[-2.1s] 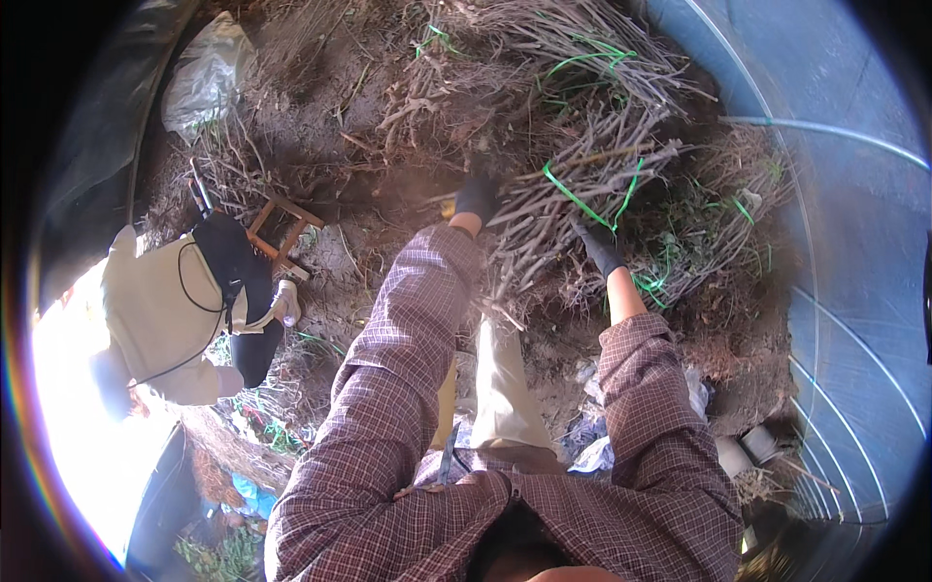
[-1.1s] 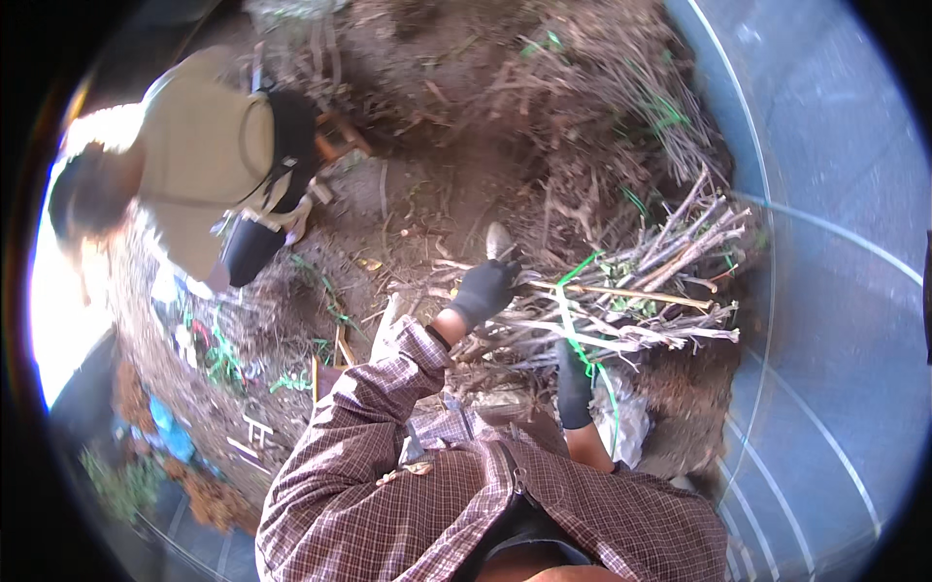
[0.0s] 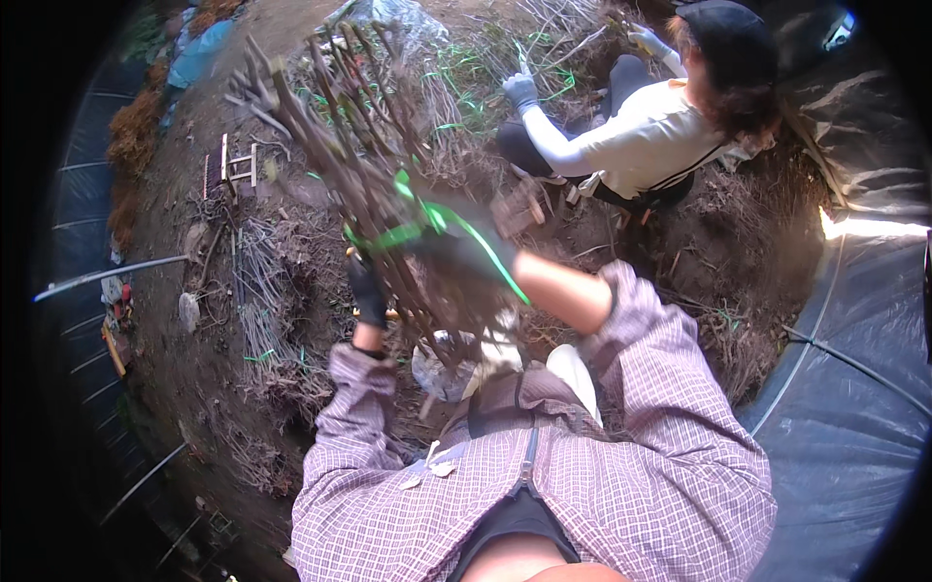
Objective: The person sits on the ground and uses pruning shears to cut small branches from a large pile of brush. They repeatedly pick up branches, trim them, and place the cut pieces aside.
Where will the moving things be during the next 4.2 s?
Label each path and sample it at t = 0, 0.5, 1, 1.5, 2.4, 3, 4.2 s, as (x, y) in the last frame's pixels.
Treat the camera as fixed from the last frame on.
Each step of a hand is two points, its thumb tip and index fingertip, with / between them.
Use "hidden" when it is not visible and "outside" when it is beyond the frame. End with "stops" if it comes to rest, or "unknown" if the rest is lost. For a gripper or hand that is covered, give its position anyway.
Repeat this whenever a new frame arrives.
bundle of thick saplings tied with green strap: (396, 218) (431, 125) stops
yellow-handled pruning shears: hidden (425, 250) (525, 326) (514, 364) (377, 272) (540, 362) (372, 220)
loose brown root piece: hidden (619, 259) (615, 269) (609, 316) hidden hidden hidden
left hand: (374, 238)/(374, 234) (427, 220)/(433, 221) (525, 296)/(529, 302) (525, 335)/(527, 337) (396, 237)/(400, 241) (555, 361)/(550, 363) (406, 192)/(398, 183)
right hand: (417, 237)/(416, 204) (541, 278)/(544, 277) (616, 298)/(621, 295) (595, 352)/(593, 345) (575, 337)/(575, 333) (622, 402)/(621, 398) (610, 365)/(611, 359)

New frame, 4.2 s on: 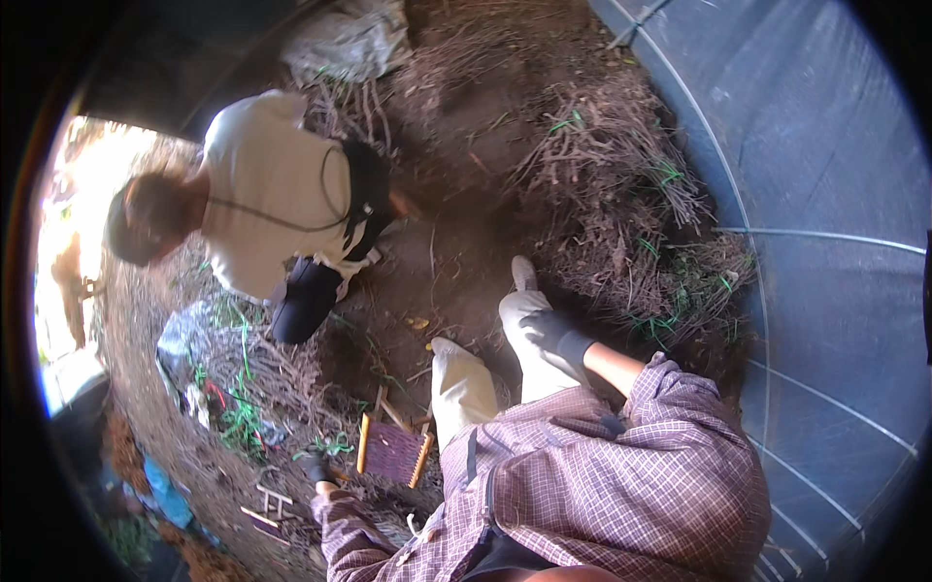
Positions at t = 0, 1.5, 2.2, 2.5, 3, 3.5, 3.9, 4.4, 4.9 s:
bundle of straight rooted saplings with green tie: (658, 167) (661, 137) (691, 196) (685, 209) (736, 195) (791, 228) (608, 379) (348, 548) (227, 505)
yellow-handled pruning shears: (332, 471) hidden (606, 273) (630, 282) (704, 271) (785, 345) (717, 413) (448, 514) (289, 451)
left hand: (317, 439)/(310, 438) (419, 382)/(417, 383) (617, 221)/(620, 226) (668, 240)/(664, 237) (720, 260)/(731, 242) (813, 295)/(792, 262) (718, 370)/(716, 341) (406, 514)/(395, 501) (272, 457)/(260, 444)
right hand: (526, 334)/(522, 327) (690, 163)/(695, 156) (712, 257)/(710, 251) (697, 266)/(692, 264) (745, 265)/(741, 260) (831, 352)/(824, 329) (779, 418)/(771, 368) (407, 561)/(387, 528) (194, 501)/(180, 503)

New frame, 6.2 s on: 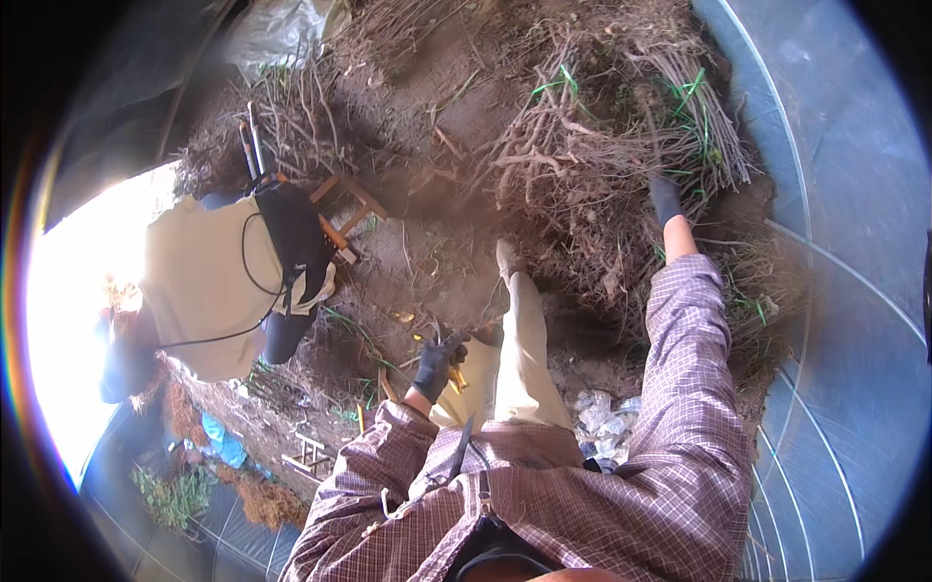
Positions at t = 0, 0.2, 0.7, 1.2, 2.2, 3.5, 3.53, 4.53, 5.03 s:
bundle of crooked branching saplings with green tie: (550, 109) (550, 109) (550, 109) (555, 123) (600, 148) (479, 382) (472, 384) (391, 467) (298, 508)
single thin sapling with roots: (654, 145) (667, 141) (449, 245) (410, 363) (413, 248) (387, 350) (381, 358) (333, 460) (291, 483)
left hand: (455, 332)/(462, 341) (462, 320)/(470, 322) (473, 315)/(471, 312) (434, 404)/(432, 405) (432, 296)/(429, 289) (448, 408)/(453, 393) (443, 414)/(447, 399) (395, 489)/(391, 478) (302, 548)/(298, 534)
right hand: (651, 174)/(646, 178) (669, 188)/(661, 189) (536, 278)/(540, 277) (552, 114)/(572, 118) (606, 220)/(633, 192) (510, 414)/(516, 397) (504, 418)/(512, 402) (386, 501)/(368, 499) (311, 539)/(295, 537)

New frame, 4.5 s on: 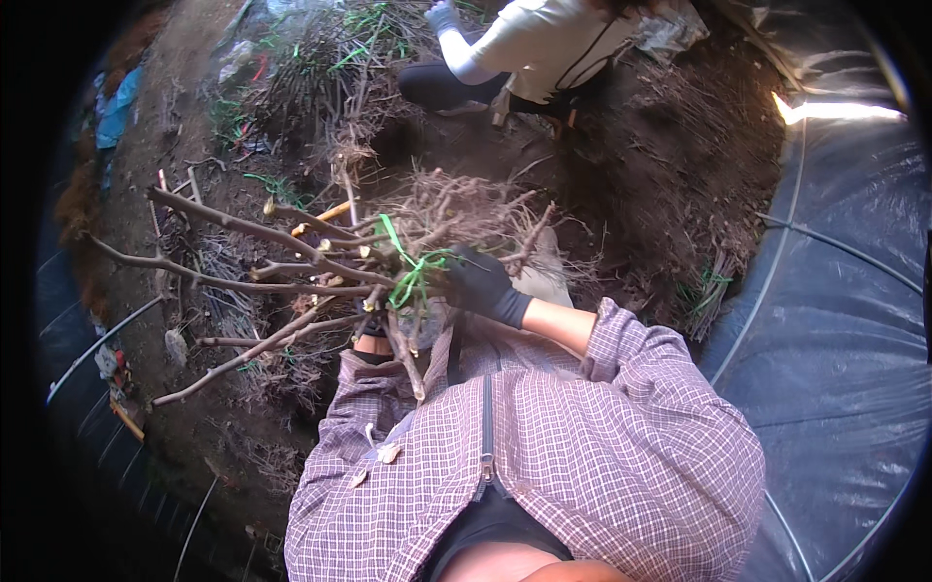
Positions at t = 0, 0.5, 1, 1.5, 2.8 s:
bundle of crooked branching saplings with green tie: (400, 269) (253, 194) (281, 91) (286, 78) (286, 78)
single thin sapling with roots: (351, 201) (262, 167) (187, 141) (228, 121) hidden
left hand: (380, 293)/(386, 279) (221, 238)/(232, 217) (194, 126)/(198, 129) (254, 110)/(254, 116) (310, 302)/(300, 284)
right hand: (449, 288)/(442, 267) (285, 236)/(278, 204) (298, 85)/(301, 71) (271, 125)/(266, 125) (322, 86)/(327, 83)

